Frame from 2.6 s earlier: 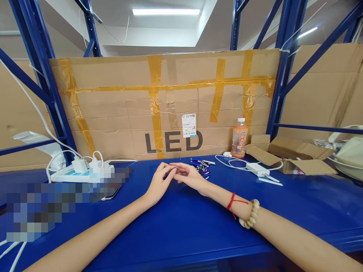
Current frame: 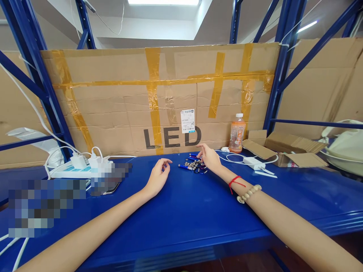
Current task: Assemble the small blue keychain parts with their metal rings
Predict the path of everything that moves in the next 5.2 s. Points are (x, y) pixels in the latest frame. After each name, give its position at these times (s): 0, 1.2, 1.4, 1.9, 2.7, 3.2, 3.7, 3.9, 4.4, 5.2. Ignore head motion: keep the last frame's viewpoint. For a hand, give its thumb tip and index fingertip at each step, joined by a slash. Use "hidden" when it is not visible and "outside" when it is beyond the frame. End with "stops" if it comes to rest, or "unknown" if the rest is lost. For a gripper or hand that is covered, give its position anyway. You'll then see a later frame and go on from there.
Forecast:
blue keychain part with metal fitting: (164, 166) (160, 165) (159, 165) (160, 165) (171, 168) (171, 170) (173, 176) (175, 178) (174, 172) (170, 168)
blue keychain part with silver tip: (185, 167) (185, 167) (185, 167) (185, 167) (185, 168) (184, 167) (182, 169) (182, 169) (178, 170) (178, 170)
left hand: (169, 165)/(172, 163) (163, 170)/(156, 173) (165, 165)/(161, 168) (165, 166)/(165, 164) (173, 168)/(177, 170) (175, 169)/(175, 173) (179, 176)/(174, 181) (180, 180)/(175, 184) (178, 174)/(177, 177) (172, 168)/(172, 173)
right hand: (201, 150)/(196, 147) (196, 157)/(200, 163) (198, 151)/(198, 146) (210, 153)/(211, 155) (188, 161)/(185, 161) (188, 164)/(184, 165) (187, 166)/(184, 167) (185, 167)/(183, 167) (185, 168)/(186, 168) (173, 166)/(172, 166)

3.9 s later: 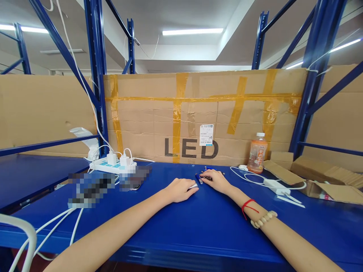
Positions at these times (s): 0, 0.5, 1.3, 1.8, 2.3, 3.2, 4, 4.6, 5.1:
blue keychain part with metal fitting: (193, 187) (192, 181) (188, 176) stops
left hand: (197, 189)/(192, 192) (196, 183)/(194, 186) (190, 176)/(189, 181) (191, 178)/(188, 182) (192, 177)/(193, 182) (195, 180)/(190, 184) (193, 179)/(189, 184) stops
right hand: (201, 178)/(199, 177) (201, 178)/(202, 179) (192, 175)/(190, 175) (192, 175)/(191, 177) (201, 177)/(200, 177) (202, 178)/(201, 178) (193, 175)/(192, 176) (203, 178)/(201, 173) (202, 179)/(198, 176)

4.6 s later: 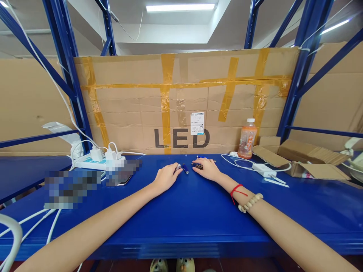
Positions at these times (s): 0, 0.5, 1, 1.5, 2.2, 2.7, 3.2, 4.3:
left hand: (181, 168)/(178, 174) (182, 168)/(178, 174) (182, 168)/(177, 174) (182, 169)/(180, 170) (182, 168)/(180, 171) (182, 168)/(182, 169) (183, 168)/(184, 165) (183, 168)/(183, 165)
right hand: (194, 167)/(193, 163) (193, 168)/(189, 166) (193, 168)/(192, 167) (182, 165)/(180, 163) (203, 161)/(202, 162) (205, 165)/(207, 165) (209, 165)/(205, 159) (187, 159)/(188, 159)

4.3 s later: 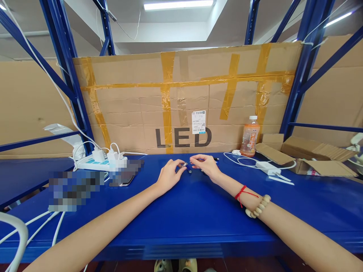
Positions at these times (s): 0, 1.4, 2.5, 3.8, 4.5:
right hand: (189, 159)/(191, 159) (187, 165)/(187, 163) (189, 173)/(193, 172) (189, 166)/(191, 170) (188, 169)/(189, 174)

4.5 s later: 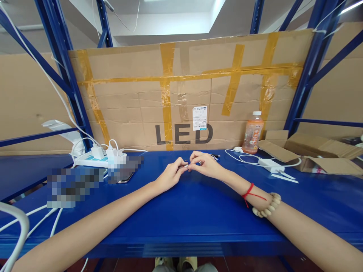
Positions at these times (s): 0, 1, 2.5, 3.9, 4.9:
blue keychain part with metal fitting: (185, 165) (185, 161) (183, 164) (178, 162) (175, 161)
left hand: (187, 167)/(186, 169) (184, 163)/(187, 165) (184, 167)/(182, 169) (182, 164)/(179, 165) (182, 161)/(178, 163)
right hand: (187, 167)/(189, 171) (189, 163)/(187, 162) (185, 165)/(190, 168) (223, 159)/(214, 157) (184, 169)/(185, 168)

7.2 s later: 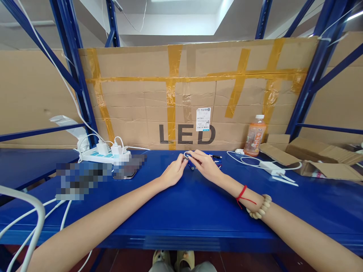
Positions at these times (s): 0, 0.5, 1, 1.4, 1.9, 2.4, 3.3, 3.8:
blue keychain part with metal fitting: (185, 156) (185, 156) (180, 164) (177, 163) (172, 157) (168, 155) (171, 156) (168, 157)
left hand: (188, 161)/(187, 163) (184, 158)/(184, 159) (177, 164)/(177, 164) (173, 163)/(173, 163) (175, 162)/(172, 158) (174, 163)/(166, 159) (175, 163)/(168, 156) (188, 168)/(188, 165)
right hand: (191, 157)/(184, 155) (190, 159)/(185, 156) (193, 161)/(188, 159) (191, 168)/(188, 164) (199, 166)/(193, 166) (195, 162)/(190, 157) (193, 160)/(190, 157) (188, 163)/(187, 161)

